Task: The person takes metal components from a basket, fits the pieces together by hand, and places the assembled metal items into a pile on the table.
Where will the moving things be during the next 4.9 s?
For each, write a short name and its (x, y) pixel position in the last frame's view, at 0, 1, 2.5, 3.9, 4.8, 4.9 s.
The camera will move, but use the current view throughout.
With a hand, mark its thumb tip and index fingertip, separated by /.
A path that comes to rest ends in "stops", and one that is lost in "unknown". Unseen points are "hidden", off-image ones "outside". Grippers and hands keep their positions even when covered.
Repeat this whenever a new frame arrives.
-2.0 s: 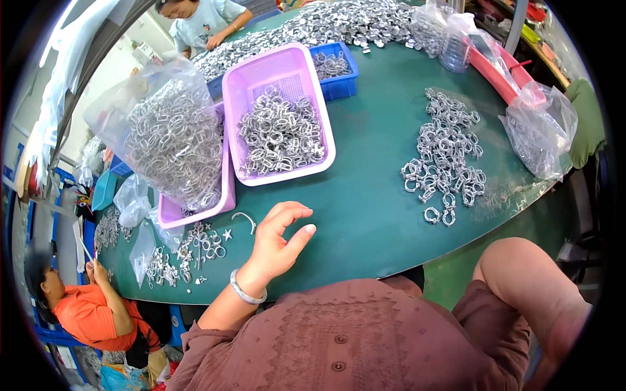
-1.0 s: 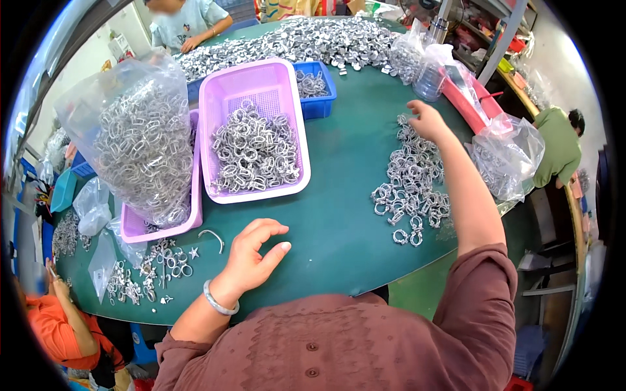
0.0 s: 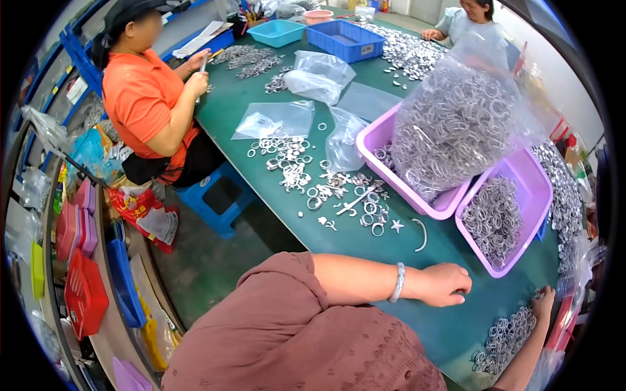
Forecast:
left hand: (458, 302)/(461, 294) (460, 303)/(462, 296) (460, 302)/(463, 296) (469, 260)/(469, 266) (469, 255)/(470, 261) (468, 254)/(470, 259)
right hand: (538, 303)/(542, 291) (543, 296)/(546, 292) (519, 330)/(527, 326) (479, 276)/(476, 260) (472, 274)/(476, 262) (473, 274)/(476, 262)

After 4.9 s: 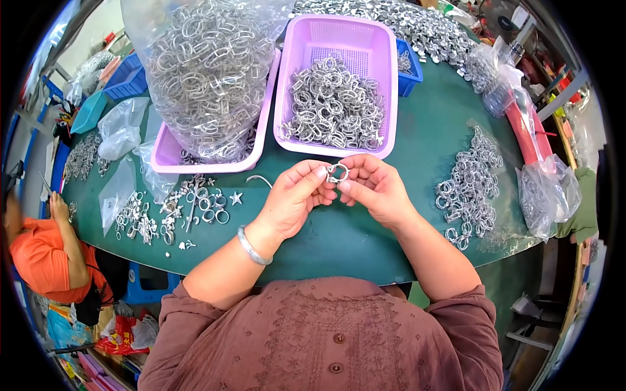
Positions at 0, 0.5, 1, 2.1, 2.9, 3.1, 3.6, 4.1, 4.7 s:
silver metal ring with stars: hidden hidden hidden (482, 154) (343, 177) stops
left hand: (320, 168)/(330, 170) (325, 170)/(335, 173) (325, 175)/(336, 177) (332, 187)/(338, 183) (330, 177)/(338, 179) (329, 176)/(339, 176) (330, 177)/(339, 171) (329, 177)/(338, 172) (328, 176)/(334, 160)
right hand: (345, 181)/(341, 166) (351, 176)/(343, 173) (557, 168)/(552, 163) (484, 152)/(485, 151) (356, 179)/(348, 168) (354, 178)/(348, 168) (353, 177)/(348, 165) (353, 179)/(350, 171) (349, 185)/(349, 174)

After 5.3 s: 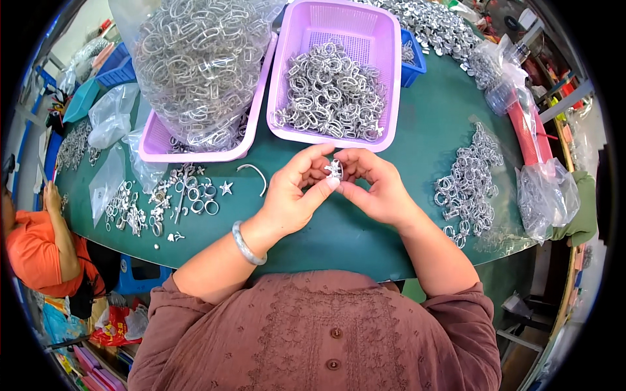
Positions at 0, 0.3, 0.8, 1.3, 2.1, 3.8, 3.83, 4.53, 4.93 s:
left hand: (333, 183)/(331, 148) (325, 174)/(326, 140) (327, 183)/(333, 147) (330, 186)/(332, 147) (329, 174)/(333, 155) (331, 181)/(334, 151) (331, 181)/(334, 151) (328, 180)/(323, 135) (324, 167)/(326, 141)
right hand: (338, 185)/(340, 160) (342, 181)/(345, 164) (344, 180)/(349, 168) (343, 183)/(345, 169) (345, 182)/(346, 169) (343, 181)/(347, 162) (342, 181)/(347, 160) (346, 179)/(347, 152) (351, 176)/(353, 151)

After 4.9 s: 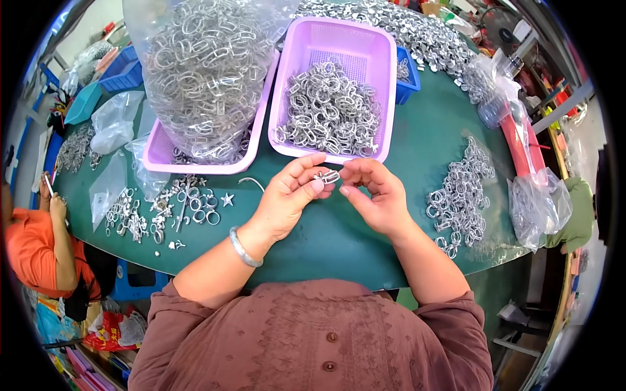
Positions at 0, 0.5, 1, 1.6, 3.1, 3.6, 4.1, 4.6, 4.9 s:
silver metal ring with stars: hidden hidden hidden hidden hidden hidden hidden (458, 192) (406, 191)
left hand: (320, 180)/(322, 155) (313, 175)/(326, 164) (309, 171)/(327, 174) (313, 174)/(327, 183) (315, 177)/(330, 183) (319, 183)/(328, 182) (328, 202)/(334, 194) (333, 206)/(339, 195) (337, 211)/(344, 183)
right hand: (346, 189)/(347, 166) (345, 189)/(344, 169) (345, 188)/(344, 167) (340, 191)/(339, 175) (342, 181)/(343, 173) (424, 86)/(424, 75) (449, 190)/(446, 178) (460, 194)/(461, 192) (415, 195)/(413, 193)

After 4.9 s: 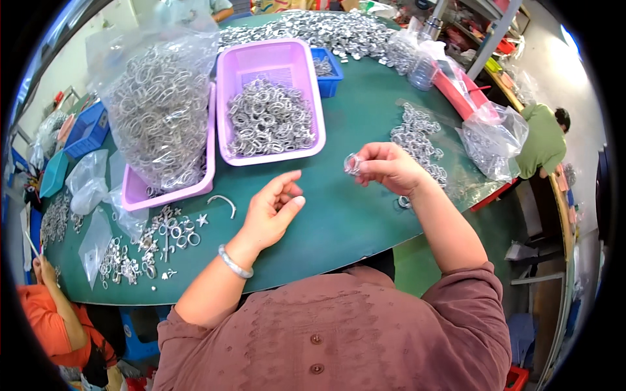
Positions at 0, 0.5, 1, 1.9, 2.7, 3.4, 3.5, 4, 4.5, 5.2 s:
silver metal ring with stars: (353, 164) (296, 181) (293, 183) (289, 183) (295, 184) hidden hidden hidden hidden hidden
silver metal ring with stars: hidden hidden hidden hidden hidden hidden hidden hidden (371, 169) (295, 180)
left hand: (299, 201)/(298, 176) (289, 189)/(293, 179) (281, 184)/(285, 176) (283, 187)/(291, 170) (288, 190)/(297, 171) (297, 200)/(300, 181) (295, 199)/(297, 181) (296, 203)/(300, 188) (296, 201)/(301, 188) (277, 179)/(297, 183)
right hand: (362, 165)/(360, 164) (303, 175)/(306, 179) (301, 185)/(297, 180) (299, 194)/(300, 188) (302, 187)/(303, 178) (348, 53)/(346, 49) (353, 69)/(350, 64) (398, 174)/(394, 160) (378, 178)/(366, 160) (297, 188)/(294, 171)

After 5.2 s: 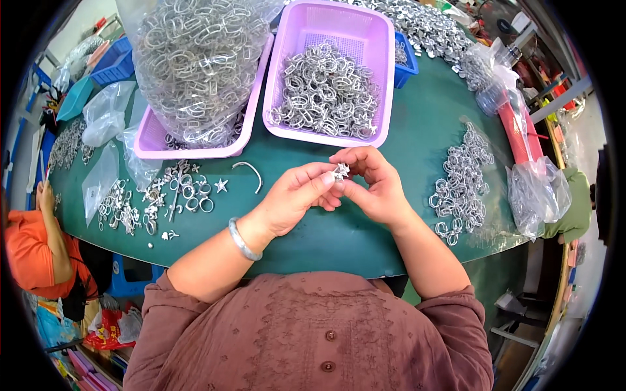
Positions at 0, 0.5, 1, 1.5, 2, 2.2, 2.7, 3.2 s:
left hand: (322, 166)/(342, 175) (322, 166)/(338, 181) (321, 166)/(339, 183) (334, 186)/(335, 158) (331, 183)/(331, 156) (329, 181)/(330, 157) (328, 180)/(331, 156) (328, 175)/(334, 166)
right hand: (340, 181)/(342, 161) (343, 180)/(346, 170) (344, 180)/(347, 171) (344, 183)/(350, 169) (346, 182)/(351, 161) (347, 181)/(351, 158) (347, 179)/(352, 151) (348, 176)/(348, 162)

